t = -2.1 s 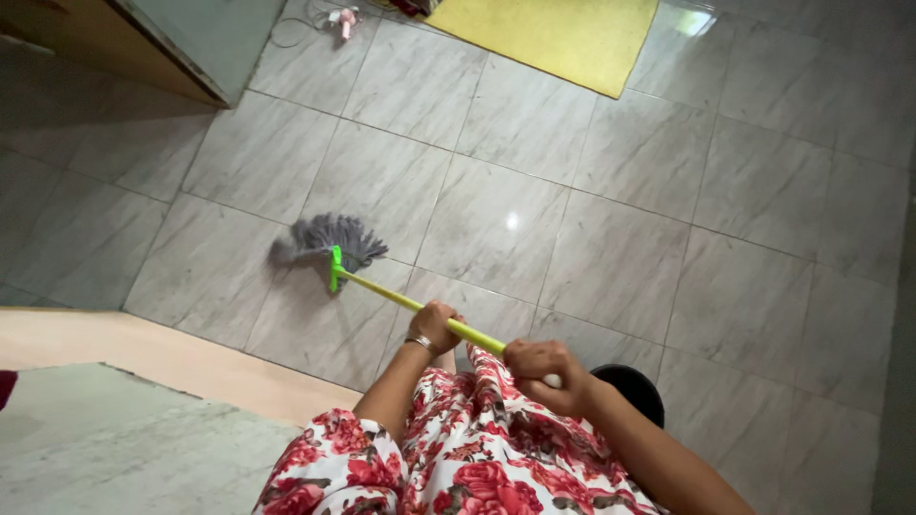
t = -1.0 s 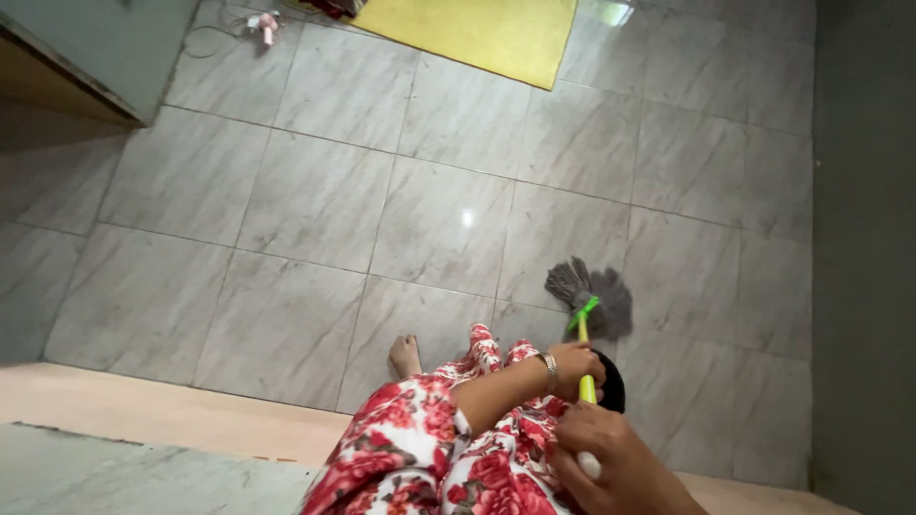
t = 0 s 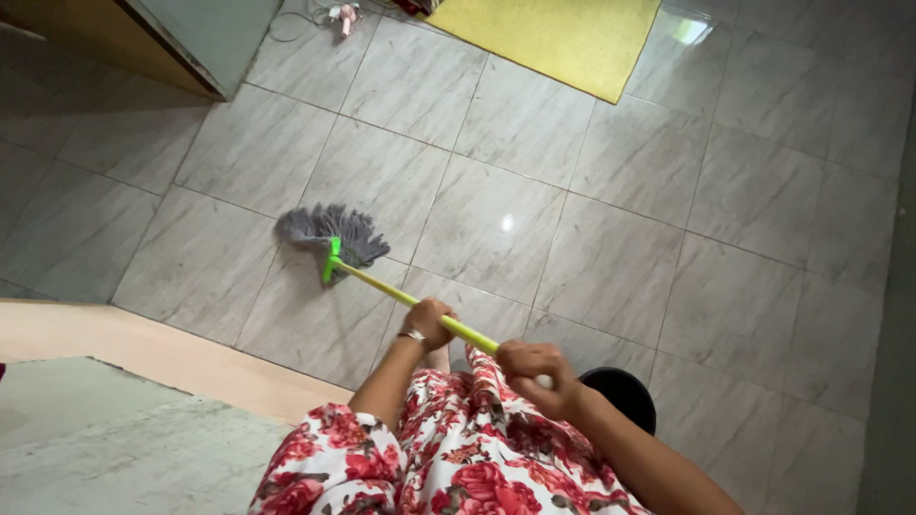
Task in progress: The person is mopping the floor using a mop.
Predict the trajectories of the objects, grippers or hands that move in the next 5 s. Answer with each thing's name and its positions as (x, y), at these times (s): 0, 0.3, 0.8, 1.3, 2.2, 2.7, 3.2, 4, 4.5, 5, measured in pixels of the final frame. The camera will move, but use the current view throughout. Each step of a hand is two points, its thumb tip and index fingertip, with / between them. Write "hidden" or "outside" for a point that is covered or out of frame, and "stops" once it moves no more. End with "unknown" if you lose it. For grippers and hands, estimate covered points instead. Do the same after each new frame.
grey string mop with yellow-green handle: (384, 288) (480, 292) (671, 343) (621, 331) (394, 280) (608, 316) (703, 339) (418, 282) (545, 298) (705, 352)
left hand: (455, 316)/(448, 323) (540, 344)/(531, 345) (679, 417)/(663, 404) (650, 400)/(630, 392) (474, 324)/(468, 322) (668, 400)/(661, 392) (708, 409)/(697, 401) (483, 330)/(480, 324) (607, 377)/(604, 370) (709, 428)/(695, 419)
right hand: (514, 379)/(525, 390) (607, 425)/(611, 432) (666, 480)/(688, 498) (646, 468)/(667, 481) (547, 370)/(542, 375) (818, 512)/outside (759, 483)/(764, 505) (549, 373)/(552, 385) (726, 470)/(709, 471) (734, 489)/outside

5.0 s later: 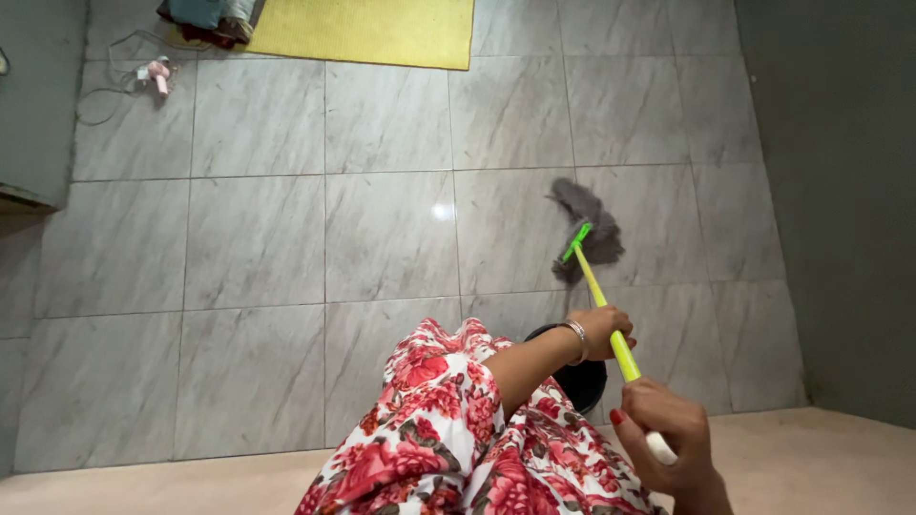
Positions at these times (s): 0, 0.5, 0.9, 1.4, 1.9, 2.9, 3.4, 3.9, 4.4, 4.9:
grey string mop with yellow-green handle: (593, 283) (476, 298) (323, 301) (421, 295) (578, 287) (299, 302) (423, 269) (572, 276) (483, 275) (300, 297)
left hand: (632, 347)/(620, 343) (554, 355)/(550, 345) (414, 329)/(412, 329) (521, 334)/(518, 332) (629, 346)/(611, 344) (397, 325)/(395, 324) (515, 311)/(511, 313) (621, 338)/(606, 335) (572, 335)/(569, 327) (393, 315)/(392, 315)
right hand: (618, 410)/(641, 432) (658, 461)/(644, 457) (457, 366)/(463, 382) (622, 377)/(605, 392) (613, 401)/(618, 411) (439, 340)/(446, 359) (586, 369)/(581, 387) (604, 391)/(611, 402) (676, 393)/(663, 414) (435, 324)/(446, 342)

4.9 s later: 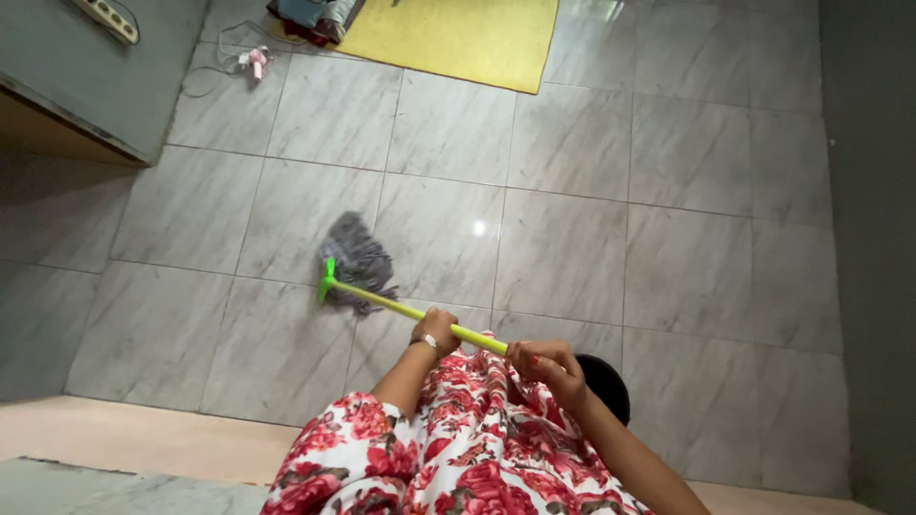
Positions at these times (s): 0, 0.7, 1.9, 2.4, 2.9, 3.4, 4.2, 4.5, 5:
grey string mop with yellow-green handle: (384, 302) (602, 286) (393, 285) (488, 277) (651, 289) (562, 307) (421, 284) (549, 276) (632, 299)
left hand: (457, 332)/(455, 332) (655, 352)/(643, 352) (466, 309)/(457, 319) (566, 316)/(564, 315) (691, 357)/(673, 354) (625, 379)/(625, 373) (507, 321)/(502, 321) (619, 348)/(616, 342) (667, 367)/(654, 363)
right hand: (542, 358)/(544, 377) (754, 439)/(754, 456) (530, 353)/(538, 368) (686, 361)/(678, 386) (711, 417)/(714, 430) (745, 484)/(741, 487) (600, 354)/(577, 358) (726, 429)/(718, 446) (678, 432)/(682, 442)

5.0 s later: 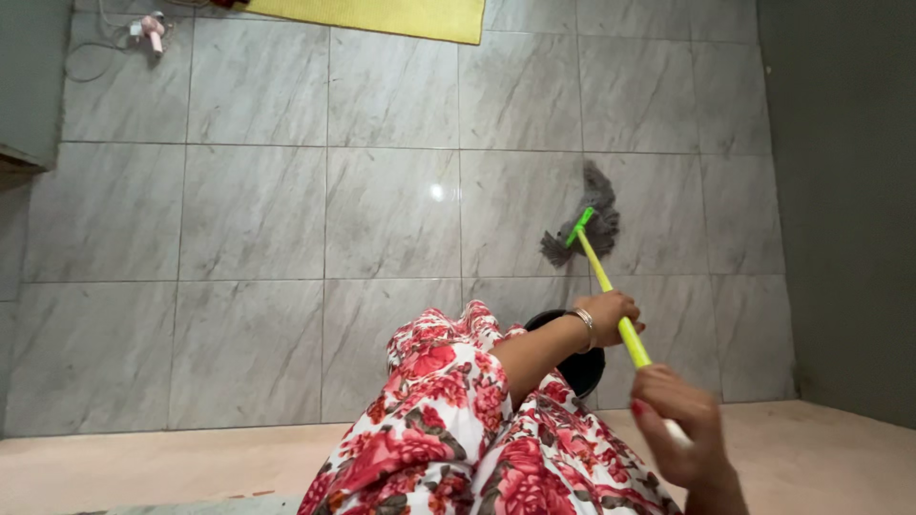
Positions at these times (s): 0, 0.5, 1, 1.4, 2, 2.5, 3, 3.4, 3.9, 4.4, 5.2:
grey string mop with yellow-green handle: (595, 265) (463, 251) (358, 264) (505, 271) (596, 292) (386, 271) (365, 275) (508, 251) (574, 290) (376, 286) (403, 272)
left hand: (640, 328)/(627, 325) (543, 303)/(536, 302) (453, 295)/(448, 294) (601, 328)/(596, 326) (649, 366)/(645, 359) (468, 320)/(472, 316) (467, 301)/(460, 302) (580, 315)/(580, 308) (632, 359)/(625, 354) (469, 324)/(479, 319) (502, 303)/(494, 309)
right hand: (642, 408)/(648, 416) (607, 416)/(612, 413) (519, 325)/(526, 342) (749, 404)/(726, 423) (705, 448)/(714, 458) (545, 377)/(546, 380) (537, 326)/(531, 344) (637, 397)/(638, 415) (658, 430)/(662, 438) (537, 368)/(513, 349) (541, 387)/(555, 401)

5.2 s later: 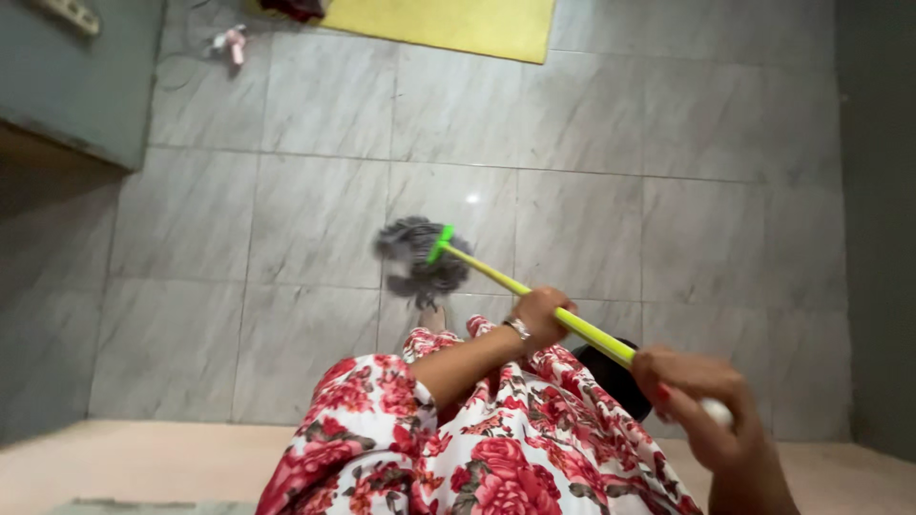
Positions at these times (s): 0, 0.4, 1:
grey string mop with yellow-green handle: (490, 272) (646, 283) (511, 275)
left hand: (574, 311)/(565, 317) (664, 343)/(645, 338) (599, 318)/(588, 317)
right hand: (665, 390)/(676, 406) (654, 410)/(665, 415) (758, 410)/(737, 412)

